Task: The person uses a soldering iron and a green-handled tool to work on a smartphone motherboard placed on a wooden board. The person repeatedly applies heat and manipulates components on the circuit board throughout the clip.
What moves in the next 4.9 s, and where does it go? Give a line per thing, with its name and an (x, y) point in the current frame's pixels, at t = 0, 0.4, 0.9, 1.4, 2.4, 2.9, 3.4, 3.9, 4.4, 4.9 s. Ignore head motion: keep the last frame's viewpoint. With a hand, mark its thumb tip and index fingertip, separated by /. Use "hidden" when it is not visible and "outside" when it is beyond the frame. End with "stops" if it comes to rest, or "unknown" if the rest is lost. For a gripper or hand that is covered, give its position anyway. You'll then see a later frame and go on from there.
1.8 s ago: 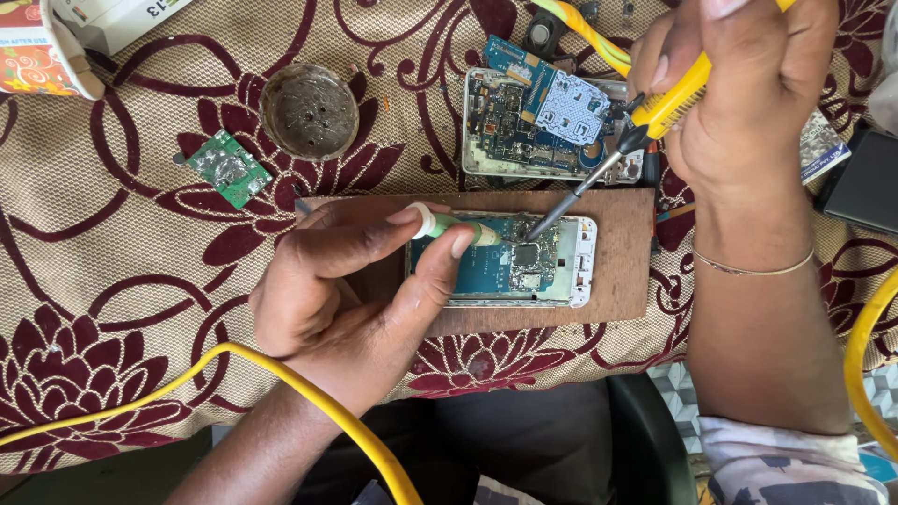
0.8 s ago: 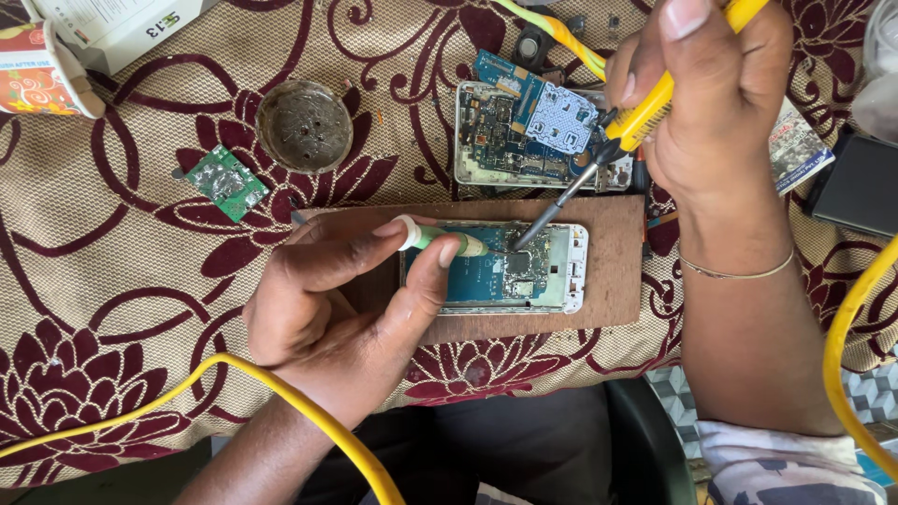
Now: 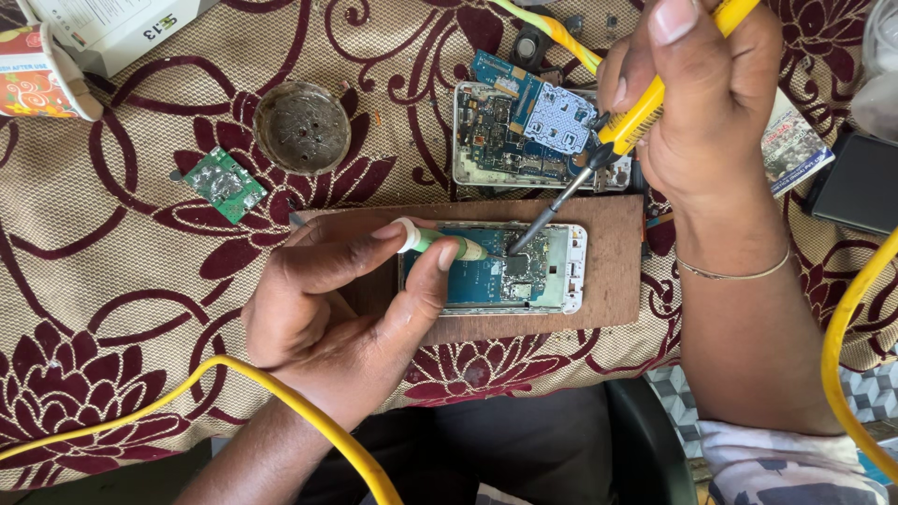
left hand: (443, 262)/(380, 252) (441, 266)/(378, 256) (433, 258)/(362, 246) (429, 255)/(358, 243) (437, 254)/(374, 246) (440, 256)/(382, 249) (439, 256)/(380, 248) (437, 254)/(374, 246) (439, 264)/(376, 253) (439, 266)/(380, 256)
right hand: (678, 13)/(656, 51) (670, 19)/(640, 81) (673, 16)/(651, 76) (687, 17)/(663, 66) (679, 12)/(656, 49) (681, 9)/(655, 48) (685, 6)/(658, 54) (686, 16)/(660, 57) (686, 20)/(651, 97) (674, 31)/(643, 104)

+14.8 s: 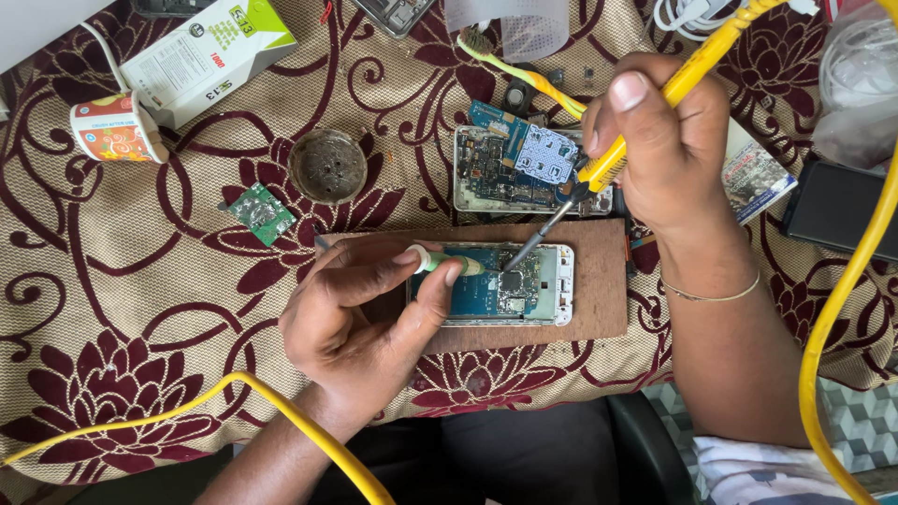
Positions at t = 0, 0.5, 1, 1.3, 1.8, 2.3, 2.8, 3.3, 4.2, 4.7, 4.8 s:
yellow soldering iron: (605, 164) (605, 166) (604, 164) (605, 167) (619, 193) (577, 246) (545, 230) (701, 206) (683, 500) (675, 447) (675, 428)
green-handled screwdriver with white cap: (452, 262) (452, 262) (453, 262) (453, 262) (453, 264) (450, 269) (439, 272) (394, 244) (449, 428) (513, 493) (509, 495)
left hand: (452, 274)/(400, 271) (450, 271)/(399, 267) (452, 274)/(400, 268) (454, 275)/(402, 268) (455, 275)/(402, 269) (456, 275)/(407, 281) (456, 280)/(403, 284) (364, 239)/(312, 230) (440, 440)/(445, 426) (509, 504)/outside (511, 498)/outside
right hand: (632, 86)/(615, 147) (632, 82)/(619, 144) (633, 82)/(618, 144) (635, 86)/(618, 139) (652, 122)/(629, 176) (526, 230)/(572, 239) (486, 223)/(570, 221) (793, 164)/(722, 193) (674, 495)/(687, 477) (694, 456)/(682, 430) (705, 439)/(685, 413)

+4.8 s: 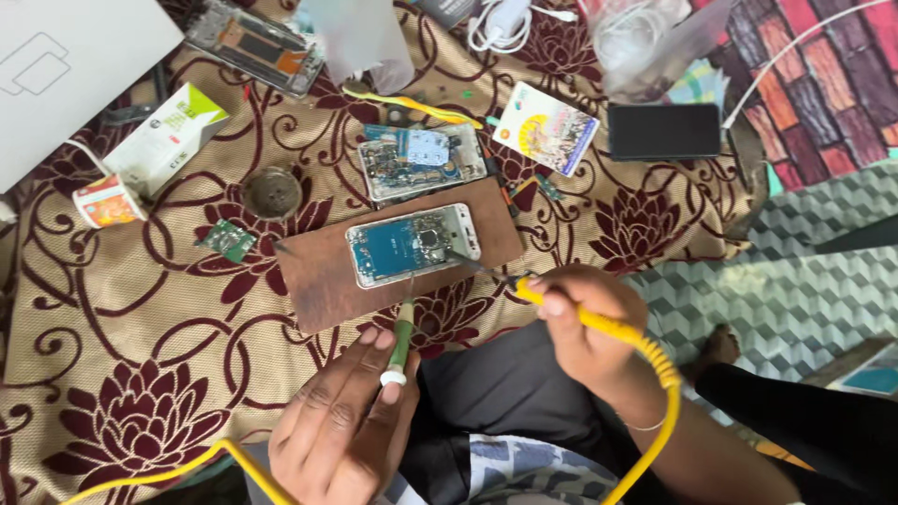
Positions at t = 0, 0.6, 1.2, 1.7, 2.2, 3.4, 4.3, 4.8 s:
yellow soldering iron: (540, 296) (601, 197) (592, 231) (554, 213) (562, 220) (513, 311) (507, 316) (480, 345)
green-handled screwdriver with white cap: (401, 338) (358, 286) (400, 327) (369, 273) (378, 293) stops
left hand: (414, 353)/(387, 381) (332, 309)/(297, 326) (401, 352)/(385, 351) (358, 293)/(327, 309) (375, 309)/(343, 329) (389, 308)/(356, 334) stops
right hand: (556, 292)/(547, 286) (640, 157)/(604, 190) (639, 200)/(600, 223) (590, 182)/(564, 202) (597, 189)/(571, 213) (513, 320)/(516, 298) (504, 322)/(513, 307) (465, 366)/(476, 335)

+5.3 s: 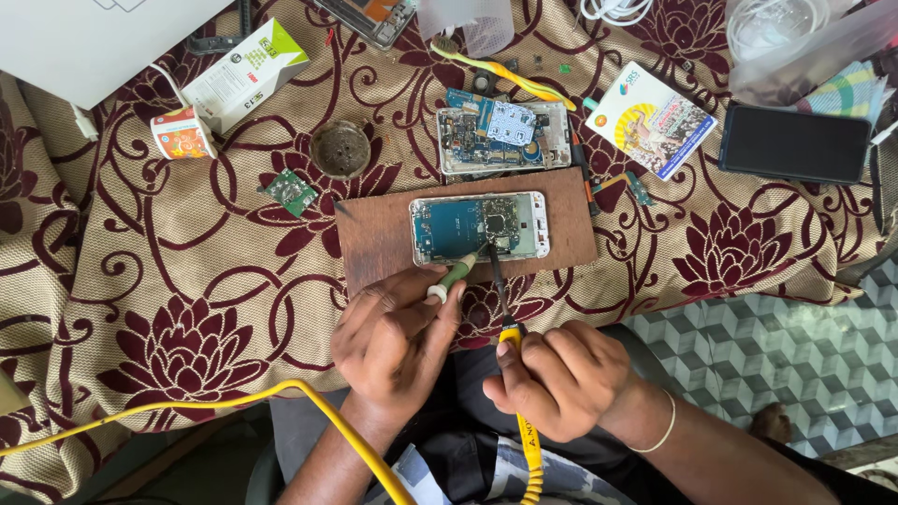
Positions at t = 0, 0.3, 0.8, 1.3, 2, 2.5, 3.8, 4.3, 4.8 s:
yellow soldering iron: (514, 351) (510, 351) (518, 350) (528, 342) (527, 339) (578, 330) (618, 294) (620, 294) (631, 281)
right hand: (486, 371)/(519, 354) (483, 374)/(519, 359) (494, 371)/(522, 350) (506, 362)/(529, 339) (506, 362)/(529, 338) (580, 330)/(589, 325) (652, 292)/(643, 284) (658, 289)/(644, 284) (679, 262)/(659, 277)

